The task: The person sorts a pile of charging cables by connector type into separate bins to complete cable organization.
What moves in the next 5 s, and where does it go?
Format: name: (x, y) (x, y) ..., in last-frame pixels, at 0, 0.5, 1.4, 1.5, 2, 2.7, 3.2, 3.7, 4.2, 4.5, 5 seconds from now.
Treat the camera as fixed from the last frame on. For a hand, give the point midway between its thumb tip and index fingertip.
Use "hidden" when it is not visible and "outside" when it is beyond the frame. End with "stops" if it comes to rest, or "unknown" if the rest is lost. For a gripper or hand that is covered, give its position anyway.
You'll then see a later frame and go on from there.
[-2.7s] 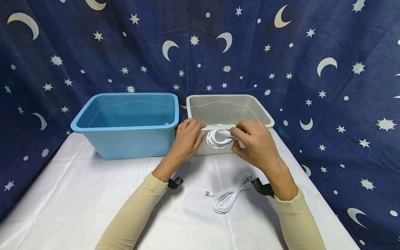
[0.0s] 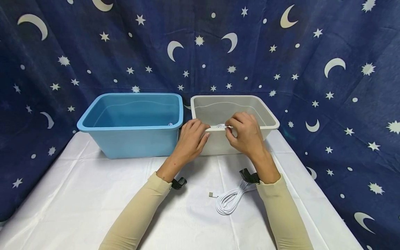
right hand: (230, 127) (227, 134) (223, 148) (224, 149) (223, 156) (217, 175) (218, 184) (218, 188) (229, 196) (240, 196) (242, 192)

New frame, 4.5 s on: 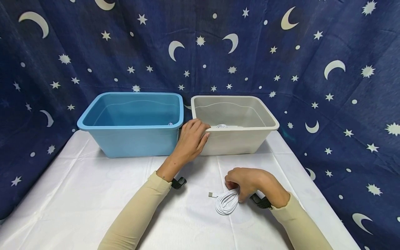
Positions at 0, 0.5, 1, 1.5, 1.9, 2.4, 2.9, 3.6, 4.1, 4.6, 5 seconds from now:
coiled white USB charging cable: (231, 199) (231, 198) (227, 194) (223, 186) (223, 181) (223, 177) (225, 168) (227, 162) (228, 157) (222, 150) (219, 149)
right hand: (239, 196) (241, 192) (239, 193) (237, 185) (237, 179) (237, 175) (238, 168) (240, 162) (240, 157) (235, 150) (231, 148)

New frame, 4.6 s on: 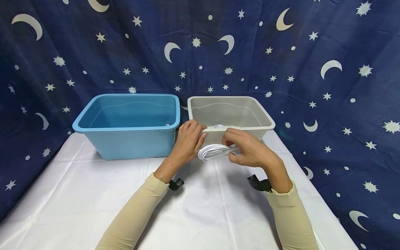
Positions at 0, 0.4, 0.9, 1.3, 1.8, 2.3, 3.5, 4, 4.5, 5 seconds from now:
coiled white USB charging cable: (218, 151) (215, 149) (214, 148) (213, 140) (213, 131) (218, 124) (213, 126) stops
right hand: (231, 151) (227, 149) (226, 147) (224, 140) (226, 130) (231, 122) (234, 122) (234, 125) (237, 128) unknown

